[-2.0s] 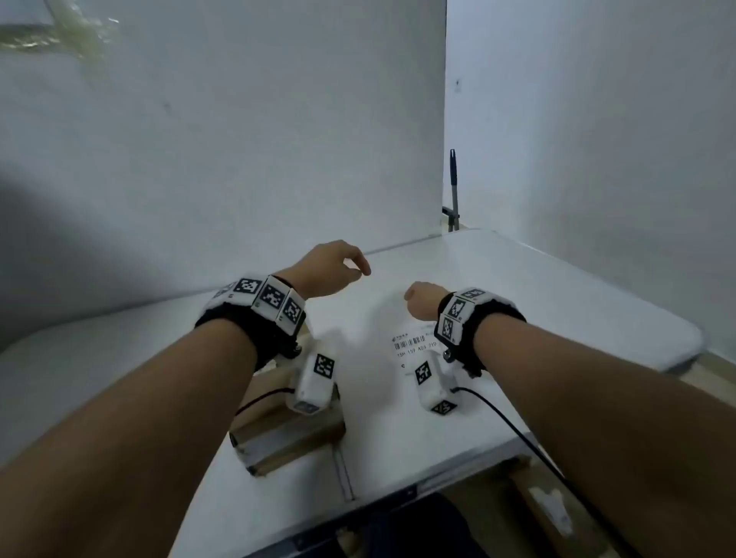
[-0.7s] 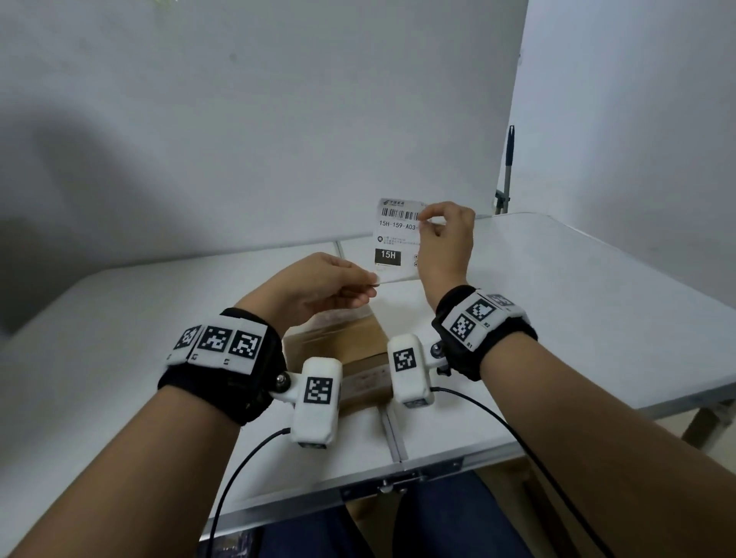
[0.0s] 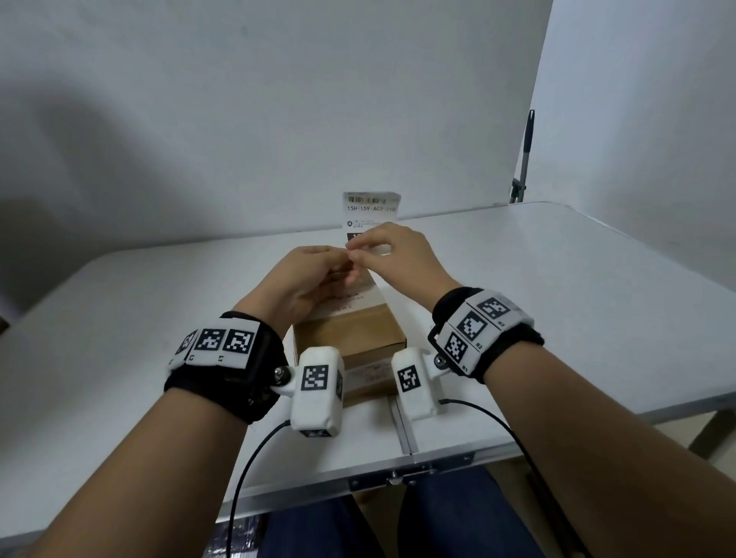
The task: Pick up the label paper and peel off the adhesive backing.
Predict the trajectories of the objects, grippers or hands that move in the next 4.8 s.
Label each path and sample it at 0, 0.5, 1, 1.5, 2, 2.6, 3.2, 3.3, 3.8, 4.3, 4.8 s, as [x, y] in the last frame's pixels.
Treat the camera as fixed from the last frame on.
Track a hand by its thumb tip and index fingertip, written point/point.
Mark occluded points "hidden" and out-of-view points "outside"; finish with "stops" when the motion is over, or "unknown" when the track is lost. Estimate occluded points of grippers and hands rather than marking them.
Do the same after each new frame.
white printed shipping label: [370, 224] [360, 216] [366, 215] [373, 235] [377, 232] [373, 255] [372, 252] [375, 247] [380, 231] [372, 254] [374, 247]
left hand: [354, 258]/[361, 263] [350, 243]/[356, 249] [358, 244]/[362, 245] [360, 250]/[365, 261] [364, 258]/[367, 262] [357, 240]/[368, 238] [355, 251]/[356, 239] [348, 253]/[353, 239] [363, 248]/[356, 237] [358, 244]/[358, 233] [309, 258]/[323, 243]
right hand: [350, 250]/[343, 246] [366, 236]/[356, 234] [368, 233]/[357, 231] [358, 243]/[358, 245] [375, 246]/[371, 252] [383, 233]/[379, 228] [384, 246]/[391, 242] [388, 245]/[397, 242] [375, 241]/[363, 234] [374, 243]/[363, 237] [396, 245]/[387, 234]

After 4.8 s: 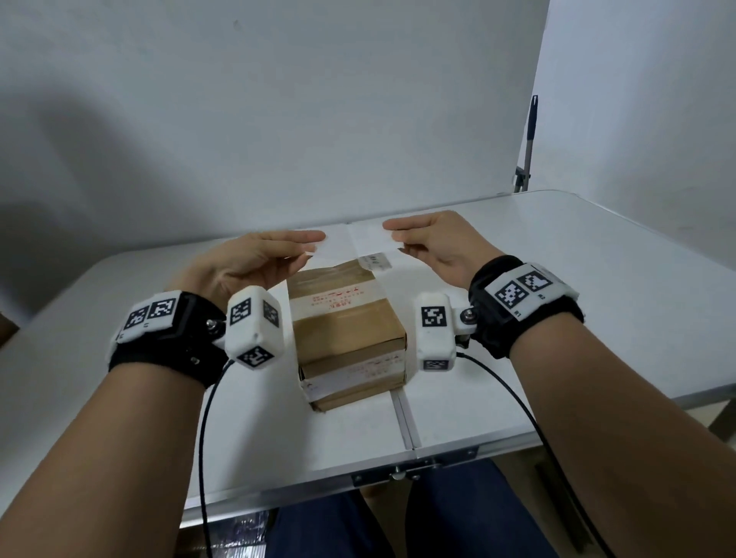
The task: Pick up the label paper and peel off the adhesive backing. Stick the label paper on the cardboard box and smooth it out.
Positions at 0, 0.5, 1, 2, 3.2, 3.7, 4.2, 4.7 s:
white printed shipping label: [373, 242] [377, 252] [403, 235] [331, 250] [364, 270] [345, 288] [346, 293] [346, 300]
translucent white backing paper: [330, 245] [308, 257] [242, 266] hidden hidden [242, 288] stops
left hand: [306, 255]/[321, 239] [274, 261]/[283, 252] [220, 270]/[226, 268] [353, 227]/[365, 203] [354, 295]/[365, 281] [340, 317]/[354, 301] [338, 322]/[354, 307] [342, 327]/[357, 314]
right hand: [395, 239]/[386, 228] [417, 256]/[408, 243] [439, 238]/[433, 224] [363, 209]/[347, 205] [376, 261]/[361, 255] [355, 277]/[337, 263] [351, 284]/[337, 271] [351, 287]/[338, 275]

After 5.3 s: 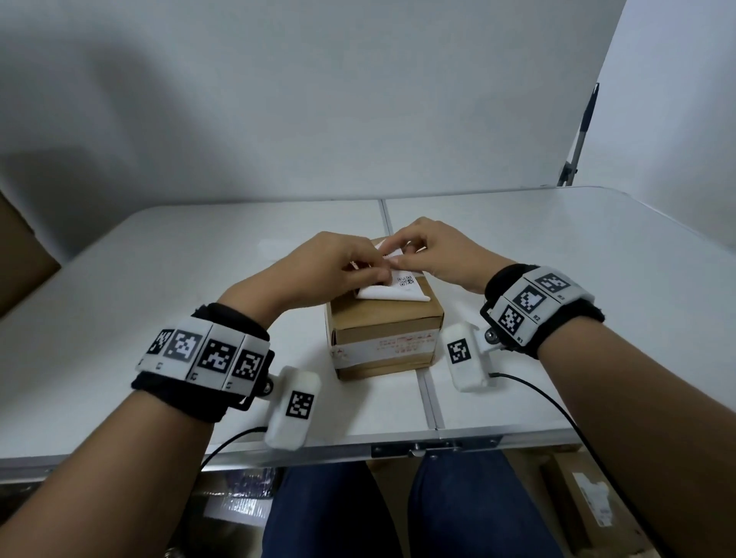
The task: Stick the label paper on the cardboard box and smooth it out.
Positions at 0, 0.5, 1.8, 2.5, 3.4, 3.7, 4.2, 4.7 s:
white printed shipping label: [393, 280] [388, 270] [378, 268] [381, 270] [378, 275] [378, 273] [381, 272] [378, 256]
left hand: [384, 275]/[391, 282] [369, 281]/[379, 277] [379, 277]/[354, 244] [372, 280]/[350, 240] [371, 285]/[338, 235] [371, 287]/[340, 237] [367, 287]/[342, 237] [363, 253]/[366, 230]
right hand: [386, 260]/[378, 255] [398, 268]/[384, 270] [388, 247]/[369, 243] [387, 250]/[374, 249] [359, 253]/[344, 245] [367, 248]/[344, 245] [398, 252]/[378, 243] [387, 240]/[366, 229]

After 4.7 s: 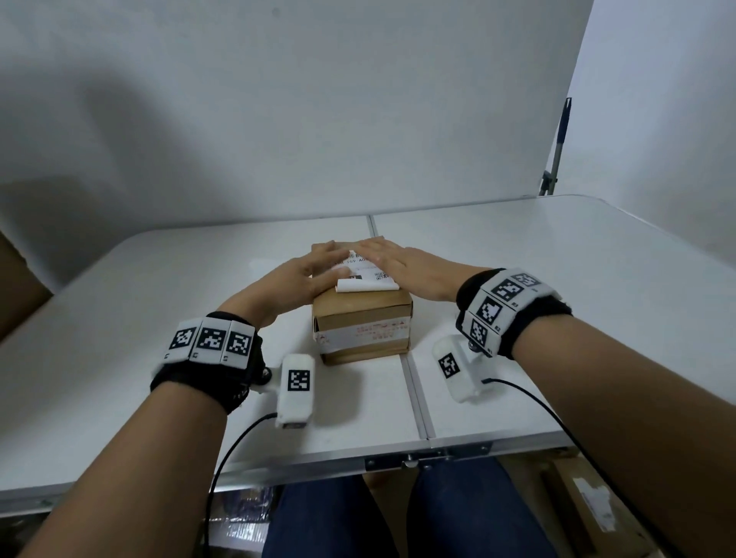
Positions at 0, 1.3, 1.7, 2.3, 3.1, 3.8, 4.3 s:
left hand: [350, 269]/[353, 246] [338, 263]/[351, 250] [338, 261]/[349, 247] [334, 261]/[345, 246] [339, 263]/[350, 248] stops
right hand: [372, 256]/[352, 246] [413, 333]/[378, 281] [383, 332]/[379, 265] [344, 344]/[340, 269] [364, 352]/[345, 289] [418, 331]/[388, 279] [438, 315]/[406, 264]

